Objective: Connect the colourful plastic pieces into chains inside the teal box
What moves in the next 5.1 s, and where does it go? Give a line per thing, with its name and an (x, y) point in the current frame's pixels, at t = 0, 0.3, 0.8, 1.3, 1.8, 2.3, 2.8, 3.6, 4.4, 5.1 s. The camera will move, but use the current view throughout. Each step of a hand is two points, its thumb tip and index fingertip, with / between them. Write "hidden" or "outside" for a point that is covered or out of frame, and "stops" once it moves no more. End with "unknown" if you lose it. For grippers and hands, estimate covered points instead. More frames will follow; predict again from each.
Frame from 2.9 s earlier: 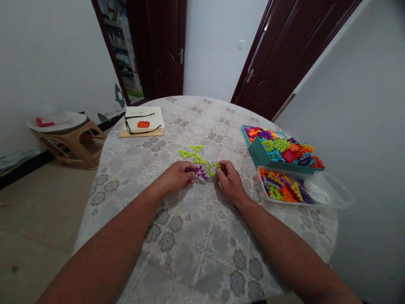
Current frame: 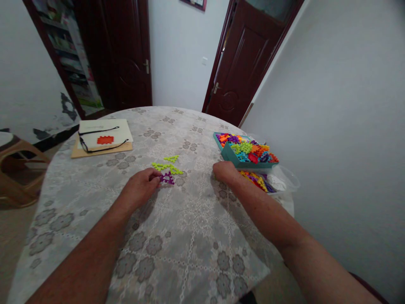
lime green square plastic piece: (218, 172) (212, 177) (244, 151) (241, 150) (242, 151) hidden hidden hidden hidden hidden
purple triangular plastic piece: (167, 178) (167, 178) (167, 178) (167, 179) (166, 179) (164, 176) (157, 178) (160, 174) (186, 162) (186, 159)
lime green triangular plastic piece: (175, 171) (175, 171) (175, 171) (175, 171) (175, 171) (175, 171) (169, 173) (166, 173) (184, 164) (189, 160)
left hand: (159, 180)/(162, 178) (160, 180)/(163, 179) (161, 180)/(163, 180) (162, 180)/(163, 181) (160, 179)/(162, 179) (155, 178)/(158, 176) (147, 179)/(153, 178) (157, 177)/(160, 176) (155, 172)/(153, 166) (163, 167)/(159, 161)
right hand: (216, 176)/(215, 172) (216, 174)/(215, 170) (246, 154)/(246, 150) (244, 154)/(244, 157) (243, 155)/(246, 160) (207, 173)/(205, 173) (173, 176)/(176, 172) (171, 175)/(166, 175) (185, 167)/(183, 164) (188, 163)/(186, 161)

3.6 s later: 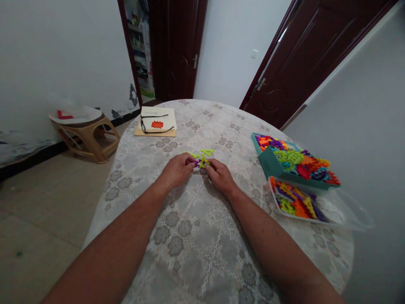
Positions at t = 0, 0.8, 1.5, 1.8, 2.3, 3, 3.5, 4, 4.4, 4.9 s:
purple triangular plastic piece: (197, 163) (222, 157) (222, 154) (223, 153) (223, 153) (223, 154) hidden hidden hidden hidden
lime green triangular plastic piece: (204, 163) (220, 158) (226, 156) (227, 155) (227, 155) hidden hidden hidden hidden hidden
stack of green and purple triangular pieces: hidden hidden hidden hidden hidden (221, 150) (219, 152) (265, 166) (313, 182) (282, 178)
left hand: (195, 164)/(196, 165) (191, 160)/(191, 154) (199, 156)/(195, 150) (194, 156)/(191, 154) (208, 155)/(205, 151) (226, 152)/(217, 152) (221, 152)/(214, 156) (216, 152)/(213, 157) (218, 155)/(215, 161) (221, 156)/(217, 161)
right hand: (207, 166)/(202, 165) (220, 161)/(218, 158) (223, 159)/(221, 156) (223, 158)/(221, 155) (224, 158)/(222, 155) (220, 156)/(220, 147) (216, 155)/(217, 152) unknown

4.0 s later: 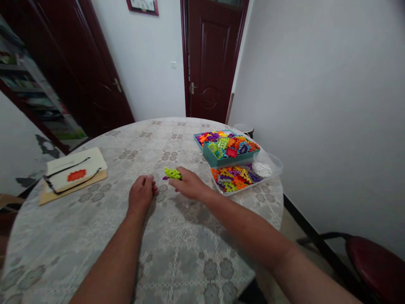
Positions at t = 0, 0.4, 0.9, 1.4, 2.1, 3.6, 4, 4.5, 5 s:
stack of green and purple triangular pieces: (200, 167) (235, 161) (212, 171) (233, 165) (227, 171) hidden hidden hidden hidden
clear round plastic bowl: (266, 166) (266, 166) (266, 166) (266, 166) (266, 166) (267, 165) (247, 151) (150, 174) (167, 165)
bunch of white plastic connector pieces: (262, 170) (262, 170) (262, 170) (262, 170) (262, 170) (258, 168) (237, 156) (141, 183) (151, 178)
left hand: (153, 176)/(155, 181) (157, 177)/(158, 184) (159, 177)/(160, 183) (159, 177)/(159, 182) (160, 179)/(158, 182) (161, 180)/(161, 183) (152, 176)/(155, 179) (116, 178)/(131, 176) (129, 175)/(139, 175)

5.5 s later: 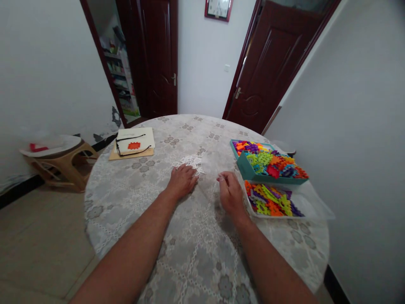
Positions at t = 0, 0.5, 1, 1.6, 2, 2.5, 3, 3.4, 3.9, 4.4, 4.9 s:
clear round plastic bowl: (212, 177) (215, 171) (215, 171) (217, 171) (216, 172) (205, 171) (175, 193) (125, 169) (121, 169) (116, 168) (116, 168)
bunch of white plastic connector pieces: (190, 163) (193, 164) (198, 165) (196, 164) (191, 164) (196, 166) stops
left hand: (196, 178)/(198, 173) (204, 187)/(204, 183) (204, 169)/(201, 161) (207, 176)/(198, 161) (213, 176)/(208, 164) (193, 161)/(194, 164) (164, 185)/(161, 174) (110, 168)/(111, 169) unknown
right hand: (221, 177)/(217, 176) (223, 179)/(220, 176) (224, 178)/(220, 175) (225, 178)/(222, 175) (225, 178)/(222, 175) (217, 183)/(213, 180) (199, 204)/(189, 192) (200, 200)/(191, 189) (196, 200)/(191, 190) (224, 191)/(217, 181) (298, 224)/(293, 213)

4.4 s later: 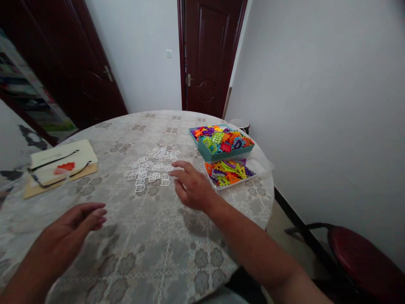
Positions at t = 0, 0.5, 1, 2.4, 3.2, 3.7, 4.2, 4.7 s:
clear rectangular plastic tray: (237, 171) (237, 171) (237, 173) (170, 148) (173, 119) (186, 127) (235, 178) (244, 181)
pile of colourful triangular plastic pieces: (228, 172) (228, 172) (229, 175) (148, 172) (151, 172) stops
left hand: (114, 208)/(112, 207) (132, 185)/(132, 183) (117, 189)/(120, 188) (130, 189)/(132, 181) (133, 190)/(134, 183) stops
right hand: (179, 183)/(170, 176) (251, 184)/(247, 177) (242, 187)/(245, 186) (166, 141)/(173, 140) (169, 136)/(175, 131) (189, 146)/(192, 144) (250, 199)/(246, 195) (255, 197)/(251, 194)

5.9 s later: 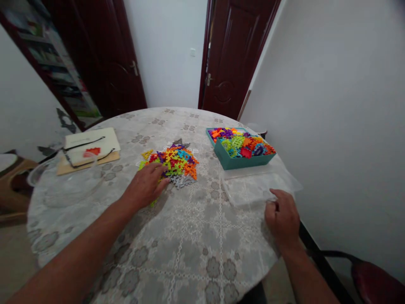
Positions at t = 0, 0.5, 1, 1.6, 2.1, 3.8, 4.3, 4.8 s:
teal box of colourful pieces: (245, 152) (245, 152) (245, 152) (245, 152) (245, 152) (241, 155) (245, 148) (215, 148)
red square plastic piece: (246, 152) (246, 152) (246, 152) (246, 152) (246, 152) (241, 155) (243, 152) (236, 183)
left hand: (168, 179)/(168, 170) (166, 162)/(164, 157) (178, 156)/(170, 155) (182, 158)/(178, 151) (168, 162)/(166, 161) (228, 154)/(223, 155) (227, 147)/(224, 147) (180, 141)/(175, 134)
right hand: (270, 202)/(265, 191) (182, 207)/(174, 203) (183, 204)/(177, 202) (183, 203)/(177, 201) (182, 202)/(177, 200) (261, 150)/(265, 152) unknown

